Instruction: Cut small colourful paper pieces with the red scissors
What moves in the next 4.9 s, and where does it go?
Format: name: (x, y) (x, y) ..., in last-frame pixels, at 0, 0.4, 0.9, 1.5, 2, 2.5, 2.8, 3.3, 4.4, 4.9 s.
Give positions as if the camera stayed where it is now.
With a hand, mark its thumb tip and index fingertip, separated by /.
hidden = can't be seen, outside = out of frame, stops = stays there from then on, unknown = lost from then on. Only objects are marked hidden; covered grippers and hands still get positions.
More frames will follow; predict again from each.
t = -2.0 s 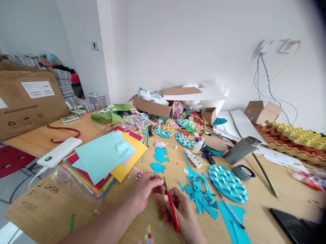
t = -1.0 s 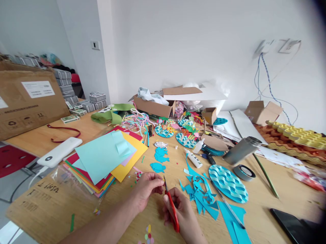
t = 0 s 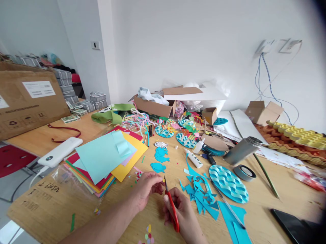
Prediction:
red-handled scissors: (171, 203) (171, 203) (172, 203) (172, 204) (172, 203) (172, 205) (172, 205) (172, 205) (178, 199) (179, 199)
left hand: (164, 179)/(164, 182) (166, 182)/(164, 183) (165, 182)/(163, 184) (164, 183)/(164, 184) (164, 182)/(163, 182) (164, 185)/(163, 184) (163, 186)/(162, 185) (162, 186)/(162, 185) (155, 226)/(156, 229) (156, 208)/(155, 209)
right hand: (162, 195)/(168, 203) (162, 195)/(168, 203) (162, 197)/(169, 204) (162, 196)/(168, 203) (161, 196)/(168, 203) (162, 197)/(168, 204) (161, 198)/(168, 204) (161, 199)/(169, 206) (169, 189)/(175, 198) (169, 190)/(175, 198)

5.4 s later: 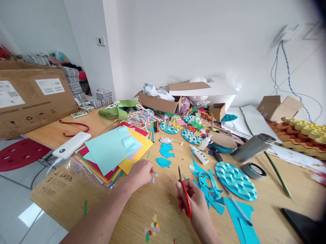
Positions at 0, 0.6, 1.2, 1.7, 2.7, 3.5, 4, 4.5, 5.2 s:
red-handled scissors: (185, 192) (185, 192) (185, 192) (184, 192) (184, 191) (183, 192) (183, 192) (181, 196) (180, 197)
tiny yellow paper piece: hidden hidden hidden hidden (173, 188) (174, 188) (173, 188) (172, 175) (171, 175)
left hand: (152, 173)/(153, 175) (153, 173)/(151, 175) (151, 172)/(150, 175) (152, 174)/(150, 177) (171, 188)/(172, 188) (172, 189)/(171, 190) (172, 189)/(171, 190) (173, 176)/(171, 177) (171, 176)/(170, 178)
right hand: (176, 183)/(181, 192) (176, 184)/(181, 192) (175, 184)/(181, 192) (175, 184)/(181, 192) (174, 186)/(181, 188) (173, 185)/(181, 189) (173, 186)/(181, 189) (170, 189)/(176, 193) (169, 189)/(176, 195)

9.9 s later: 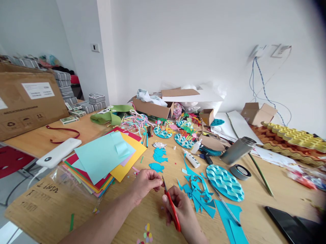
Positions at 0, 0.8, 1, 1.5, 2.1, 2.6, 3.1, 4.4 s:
red-handled scissors: (171, 202) (170, 202) (170, 202) (170, 202) (176, 195) stops
tiny yellow paper piece: (162, 180) (162, 180) (162, 179) (162, 179) (167, 190) stops
left hand: (163, 181)/(162, 183) (163, 180)/(162, 181) (163, 180)/(162, 181) (162, 179)/(162, 179) (166, 189)/(166, 190) (163, 184)/(164, 184) (165, 192)/(171, 192) (167, 191)/(167, 194)
right hand: (161, 195)/(168, 203) (160, 194)/(168, 202) (161, 194)/(168, 202) (161, 194)/(168, 202) (167, 190)/(174, 191) stops

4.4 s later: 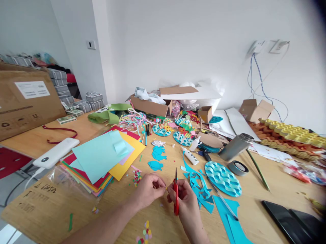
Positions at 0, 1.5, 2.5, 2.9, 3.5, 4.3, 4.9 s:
red-handled scissors: (176, 192) (169, 197) stops
tiny yellow paper piece: (167, 188) (162, 178) stops
left hand: (166, 189)/(166, 192) (162, 177)/(162, 180) (162, 176)/(162, 179) (163, 176)/(162, 180) (163, 178)/(162, 181) stops
right hand: (167, 186)/(174, 188) (159, 192)/(167, 198) stops

